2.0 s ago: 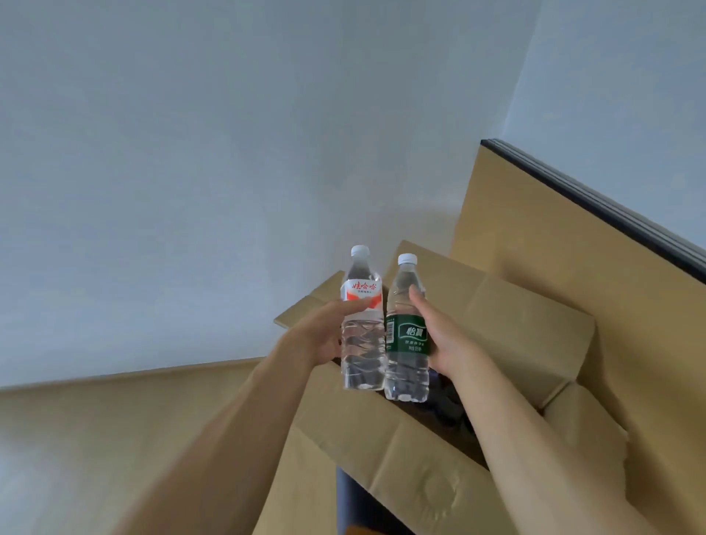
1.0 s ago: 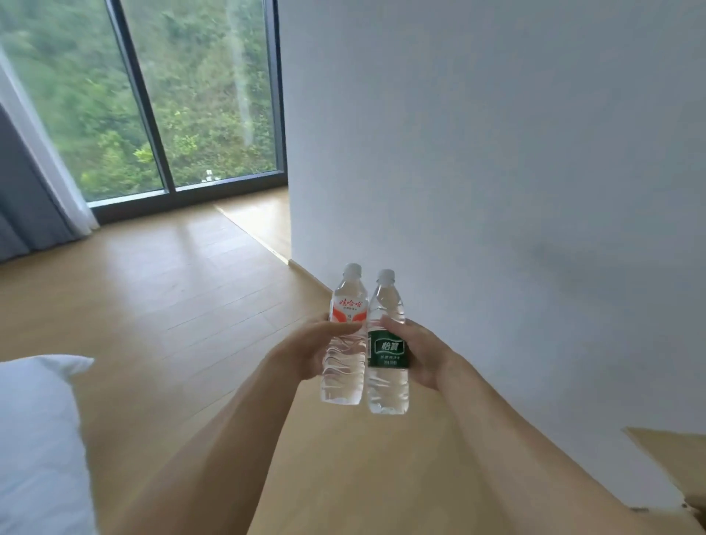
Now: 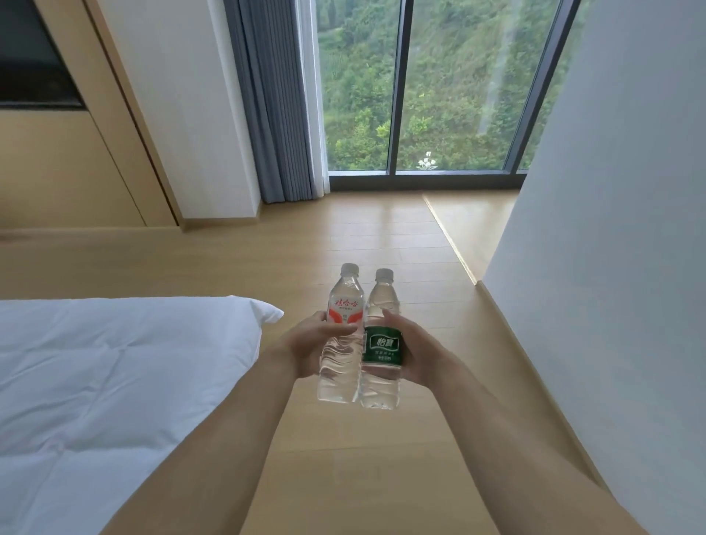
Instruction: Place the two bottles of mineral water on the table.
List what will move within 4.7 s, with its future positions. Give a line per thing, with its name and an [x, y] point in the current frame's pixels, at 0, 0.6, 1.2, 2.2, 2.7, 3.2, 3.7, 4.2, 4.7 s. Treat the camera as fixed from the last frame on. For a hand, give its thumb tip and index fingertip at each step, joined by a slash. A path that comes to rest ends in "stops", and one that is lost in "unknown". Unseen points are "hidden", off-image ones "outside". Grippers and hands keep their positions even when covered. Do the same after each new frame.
water bottle with red and white label: [342, 335] [343, 259] [299, 201] [275, 153] [233, 152] [175, 146] [118, 142] [72, 140] [1, 143]
water bottle with green label: [382, 342] [383, 259] [340, 203] [294, 153] [251, 148] [192, 141] [136, 142] [90, 138] [21, 140]
left hand: [358, 335]/[361, 326] [355, 256]/[346, 250] [311, 194]/[302, 196] [281, 144]/[275, 153] [240, 146]/[230, 151] [180, 138]/[174, 145] [123, 132]/[112, 142] [78, 133]/[65, 139] [5, 135]/outside
right hand: [375, 313]/[362, 327] [374, 237]/[368, 254] [333, 187]/[332, 202] [287, 139]/[285, 154] [242, 138]/[244, 151] [182, 131]/[185, 144] [128, 131]/[130, 148] [80, 130]/[82, 140] [9, 131]/[11, 141]

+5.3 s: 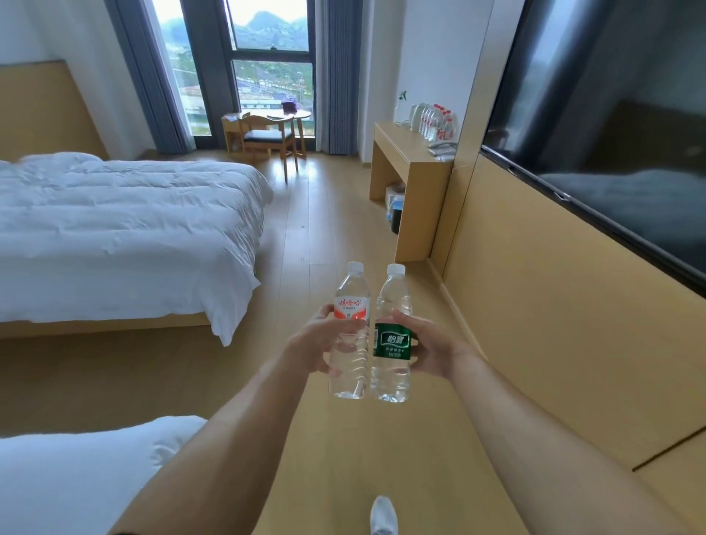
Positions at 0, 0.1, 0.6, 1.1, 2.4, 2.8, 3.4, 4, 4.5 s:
water bottle with red and white label: [351, 332] [351, 309] [352, 231] [337, 198] [320, 140] [325, 134] [333, 118] [355, 114] [384, 114]
water bottle with green label: [392, 336] [388, 313] [381, 235] [361, 203] [334, 141] [339, 136] [345, 124] [364, 120] [391, 120]
left hand: [373, 330]/[354, 314] [368, 305]/[353, 293] [365, 225]/[351, 221] [347, 191]/[338, 191] [326, 136]/[319, 137] [330, 131]/[327, 131] [336, 114]/[336, 116] [358, 111]/[358, 112] [386, 112]/[388, 113]
right hand: [388, 315]/[383, 326] [382, 294]/[378, 306] [379, 220]/[375, 229] [359, 190]/[358, 198] [331, 131]/[332, 141] [338, 128]/[338, 135] [346, 116]/[345, 124] [364, 112]/[365, 121] [391, 113]/[394, 120]

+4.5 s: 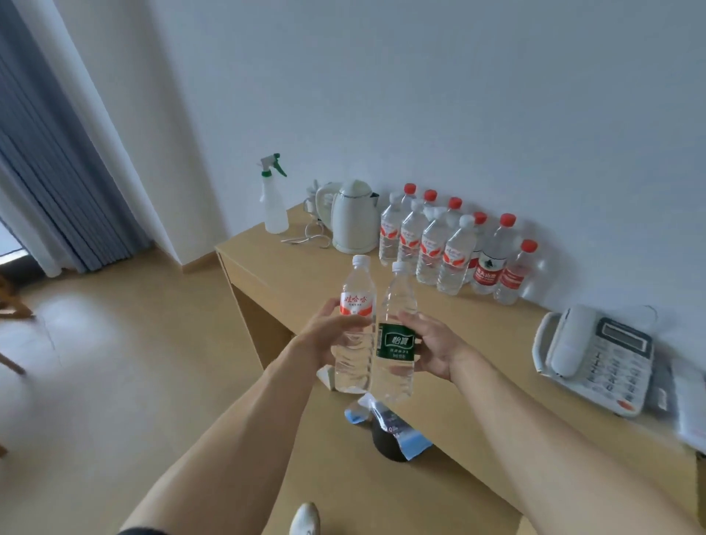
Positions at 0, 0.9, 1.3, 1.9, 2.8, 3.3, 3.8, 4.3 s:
water bottle with red and white label: [355, 327] [457, 284] [465, 281] [467, 285] [470, 275] [480, 262] stops
water bottle with green label: [395, 335] [499, 310] [502, 306] [500, 307] [500, 305] [499, 304] [509, 298] [515, 280]
left hand: [374, 327]/[359, 306] [461, 301]/[464, 275] [465, 299]/[469, 265] [470, 295]/[475, 262] [481, 261]/[489, 243] [491, 246]/[494, 231] stops
right hand: [393, 316]/[393, 322] [484, 298]/[504, 291] [485, 304]/[509, 291] [486, 303]/[505, 287] [497, 292]/[516, 277] [495, 291]/[515, 271] [506, 286]/[522, 271] [514, 269]/[531, 258]

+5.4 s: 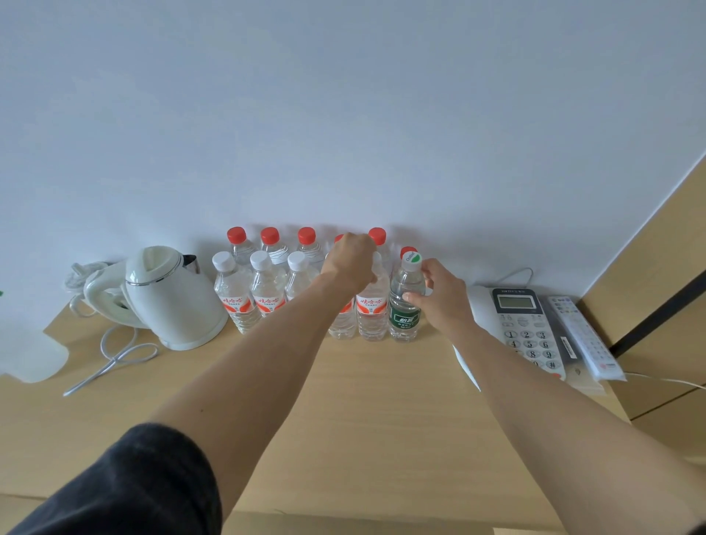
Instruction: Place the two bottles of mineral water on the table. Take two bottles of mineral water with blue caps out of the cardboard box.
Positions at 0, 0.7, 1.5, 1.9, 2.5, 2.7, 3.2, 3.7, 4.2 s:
left hand: [376, 278]/[364, 257] [364, 272]/[364, 257] [344, 254]/[331, 241] [463, 287]/[452, 261] outside outside unknown
right hand: [406, 295]/[414, 272] [417, 303]/[418, 270] [412, 278]/[436, 248] [514, 322]/[544, 290] outside outside unknown

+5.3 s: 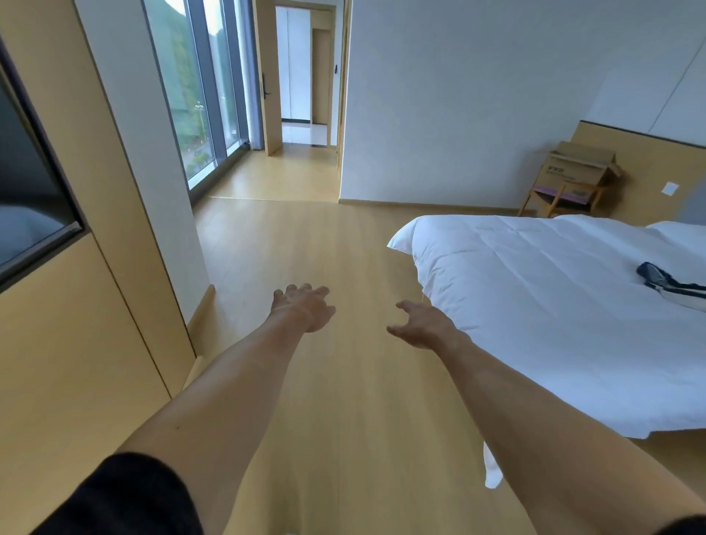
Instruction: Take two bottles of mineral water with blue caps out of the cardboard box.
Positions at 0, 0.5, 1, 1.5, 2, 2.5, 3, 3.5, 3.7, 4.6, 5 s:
left hand: [331, 303]/[324, 288] [315, 227]/[314, 222] [323, 200]/[321, 197] [338, 171]/[335, 170] [361, 160]/[360, 160] [364, 146]/[364, 145] [368, 137]/[367, 136] [389, 136]/[388, 136] [401, 137]/[401, 138] [449, 134]/[452, 135] [474, 133]/[477, 133]
right hand: [387, 325]/[398, 302] [363, 243]/[374, 232] [350, 212]/[358, 207] [360, 182]/[367, 179] [381, 167]/[387, 167] [381, 152]/[384, 154] [381, 145]/[386, 145] [398, 141]/[403, 143] [409, 141]/[414, 143] [456, 140]/[462, 142] [480, 140]/[487, 142]

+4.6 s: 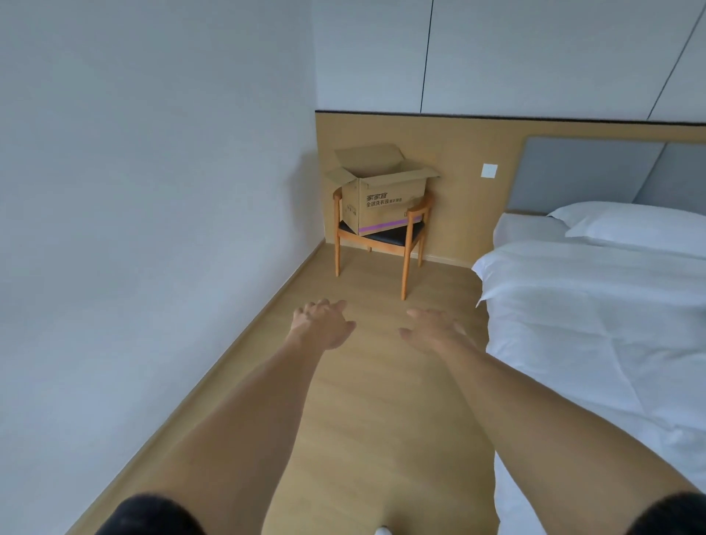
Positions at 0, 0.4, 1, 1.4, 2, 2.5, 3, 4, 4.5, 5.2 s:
left hand: [351, 319]/[342, 305] [356, 243]/[348, 236] [390, 204]/[388, 200] [398, 181]/[396, 178] [395, 163]/[393, 161] [382, 161]/[378, 160] [378, 167]/[375, 166] [376, 196]/[369, 194] [377, 200]/[371, 197] [381, 190]/[374, 191]
right hand: [402, 327]/[411, 314] [396, 258]/[402, 249] [424, 210]/[433, 206] [418, 183]/[426, 181] [416, 164]/[419, 164] [407, 158]/[408, 155] [396, 165]/[396, 164] [385, 194]/[381, 189] [385, 199]/[382, 195] [388, 189]/[385, 191]

